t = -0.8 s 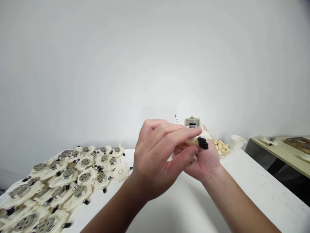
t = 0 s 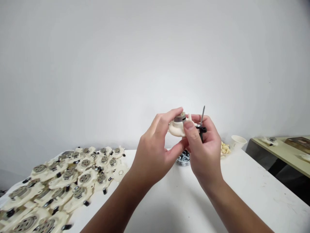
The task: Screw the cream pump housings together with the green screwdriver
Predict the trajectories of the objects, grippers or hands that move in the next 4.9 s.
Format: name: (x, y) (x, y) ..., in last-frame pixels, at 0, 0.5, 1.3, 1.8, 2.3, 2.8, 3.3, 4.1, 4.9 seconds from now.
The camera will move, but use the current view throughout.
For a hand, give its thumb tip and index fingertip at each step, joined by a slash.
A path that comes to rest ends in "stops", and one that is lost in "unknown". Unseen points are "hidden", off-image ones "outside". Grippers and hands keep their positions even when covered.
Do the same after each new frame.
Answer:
cream pump housing with motor: (181, 126) (162, 135) (163, 140) (164, 137) (172, 143) (174, 144) (174, 142) (173, 139) (172, 134)
green screwdriver: (201, 129) (188, 151) (192, 152) (204, 147) (198, 143) (195, 139) (200, 138) hidden (196, 138)
left hand: (184, 140)/(184, 112) (177, 148)/(177, 122) (178, 161)/(179, 132) (173, 158)/(172, 128) (178, 165)/(180, 131) (179, 170)/(183, 131) (185, 168)/(179, 129) (174, 143)/(168, 121) (177, 157)/(172, 115)
right hand: (186, 124)/(188, 121) (174, 148)/(173, 134) (177, 151)/(177, 144) (192, 136)/(185, 134) (194, 130)/(192, 141) (190, 132)/(191, 149) (191, 139)/(191, 141) unknown

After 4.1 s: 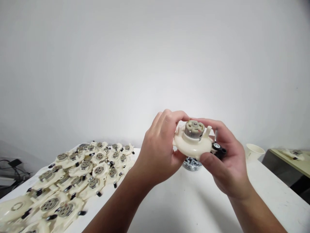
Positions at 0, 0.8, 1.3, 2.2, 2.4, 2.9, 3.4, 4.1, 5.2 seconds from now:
cream pump housing with motor: (194, 139) (195, 134) (192, 128) stops
green screwdriver: hidden (221, 140) (216, 136) (215, 138) stops
left hand: (193, 144)/(191, 121) (202, 158)/(195, 116) (196, 145)/(192, 135) (195, 155)/(200, 121) (197, 156)/(199, 120) (196, 155)/(200, 122) (198, 158)/(201, 120) (198, 155)/(202, 120) (199, 153)/(203, 121)

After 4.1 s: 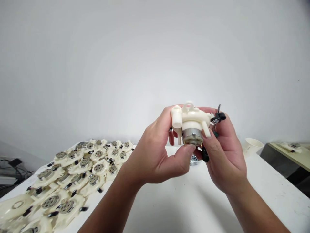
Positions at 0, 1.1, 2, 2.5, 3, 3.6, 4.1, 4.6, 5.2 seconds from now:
cream pump housing with motor: (192, 123) (191, 124) (190, 131) hidden hidden hidden outside stops
green screwdriver: (214, 133) (214, 133) (219, 142) hidden hidden (175, 187) (177, 190) (177, 189) (196, 174)
cream pump housing with motor: (127, 146) (127, 146) (127, 146) (145, 143) (144, 155) (142, 151) stops
cream pump housing with motor: hidden hidden hidden (131, 166) (131, 166) (131, 166) (131, 180) (136, 168) (177, 179)
left hand: (197, 151)/(201, 114) (197, 149)/(202, 115) (189, 156)/(197, 123) (147, 147)/(141, 148) (145, 149)/(141, 149) (139, 149)/(135, 150) (133, 189)/(132, 191) (143, 192)/(146, 173) (182, 190)/(179, 169)
right hand: (203, 128)/(194, 113) (203, 128)/(193, 112) (203, 139)/(195, 123) unknown

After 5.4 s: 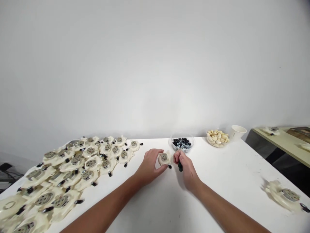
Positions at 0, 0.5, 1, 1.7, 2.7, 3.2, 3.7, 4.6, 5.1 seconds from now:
green screwdriver: (180, 164) (190, 146) (192, 151) (181, 156) (173, 143) (181, 138) (185, 134) (180, 137) (181, 136)
cream pump housing with motor: (164, 159) (168, 167) (168, 165) (164, 169) (164, 168) (165, 168) (165, 168) (168, 170) (169, 168)
clear bowl of screws and black clips: (182, 143) (182, 143) (182, 145) (174, 159) (173, 148) (180, 142) stops
left hand: (165, 165)/(166, 154) (165, 175)/(168, 160) (163, 166)/(168, 158) (161, 162)/(166, 162) (161, 162)/(164, 163) (161, 162)/(163, 165) (161, 162)/(163, 165) (166, 180)/(167, 164) (165, 173)/(166, 165)
right hand: (181, 154)/(178, 163) (187, 147)/(188, 155) (185, 146)/(193, 157) (178, 159)/(176, 157) (171, 150)/(171, 144) (179, 143)/(179, 141) (180, 138)/(180, 136) (176, 139)/(177, 138) (176, 138)/(176, 137)

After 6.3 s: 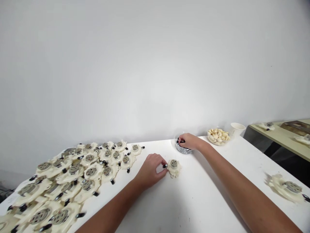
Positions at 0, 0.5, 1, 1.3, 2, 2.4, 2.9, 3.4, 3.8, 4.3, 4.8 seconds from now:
green screwdriver: (182, 141) (183, 141) (194, 156) (186, 174) (186, 171) (187, 159) (194, 155) (197, 150) (187, 163) stops
cream pump housing with motor: (174, 167) (167, 157) stops
small black clip: hidden hidden hidden hidden (175, 162) (177, 156) (184, 150) (189, 144) (175, 163) (178, 162) (177, 165)
small silver screw: hidden hidden hidden hidden (171, 161) (173, 169) stops
left hand: (166, 169)/(167, 167) (160, 161)/(159, 162) (157, 159)/(158, 153) (170, 173)/(172, 167) (169, 166)/(170, 167) (167, 164)/(166, 166) (167, 168)/(167, 169) (178, 141)/(178, 143) (172, 166)/(175, 171) (174, 173)/(176, 174) (165, 159)/(166, 167)
right hand: (178, 145)/(178, 143) (179, 143)/(179, 142) (181, 146)/(186, 152) (174, 165)/(177, 170) (176, 164)/(172, 162) (178, 158)/(176, 157) (184, 153)/(183, 151) (189, 146)/(188, 145) (175, 166)/(176, 163) (178, 165)/(178, 163) (179, 168)/(176, 166)

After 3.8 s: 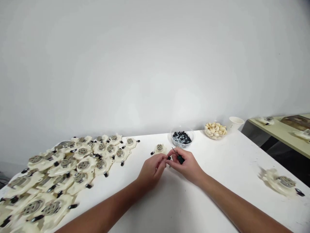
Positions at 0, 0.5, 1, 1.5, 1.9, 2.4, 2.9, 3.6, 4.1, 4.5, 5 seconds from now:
green screwdriver: (180, 158) (180, 157) (179, 159) (181, 159) (171, 171) (181, 159) (182, 165) (181, 163) (179, 162) (178, 158) (181, 158)
small black clip: (169, 158) (171, 157) (171, 160) (167, 157) (165, 154) (161, 151) (166, 156) (167, 158) (167, 160) (167, 158) (166, 156)
small silver screw: (163, 166) (163, 166) (163, 166) (163, 166) (157, 168) (162, 154) (161, 153) (162, 155) stops
left hand: (165, 162)/(168, 165) (167, 167)/(169, 169) (159, 154)/(160, 162) (161, 152)/(161, 158) (156, 149)/(158, 156) (159, 150)/(163, 157) (167, 157)/(168, 159) (167, 159)/(169, 163) (168, 160)/(169, 164) (166, 158)/(169, 163) (163, 154)/(168, 160)
right hand: (167, 161)/(169, 158) (172, 160)/(171, 158) (172, 163)/(169, 161) (170, 163)/(167, 159) (162, 174)/(162, 174) (169, 154)/(168, 157) (171, 154)/(169, 159) (170, 155)/(171, 161) (169, 157)/(171, 162) (169, 156)/(168, 158) (170, 158)/(168, 156)

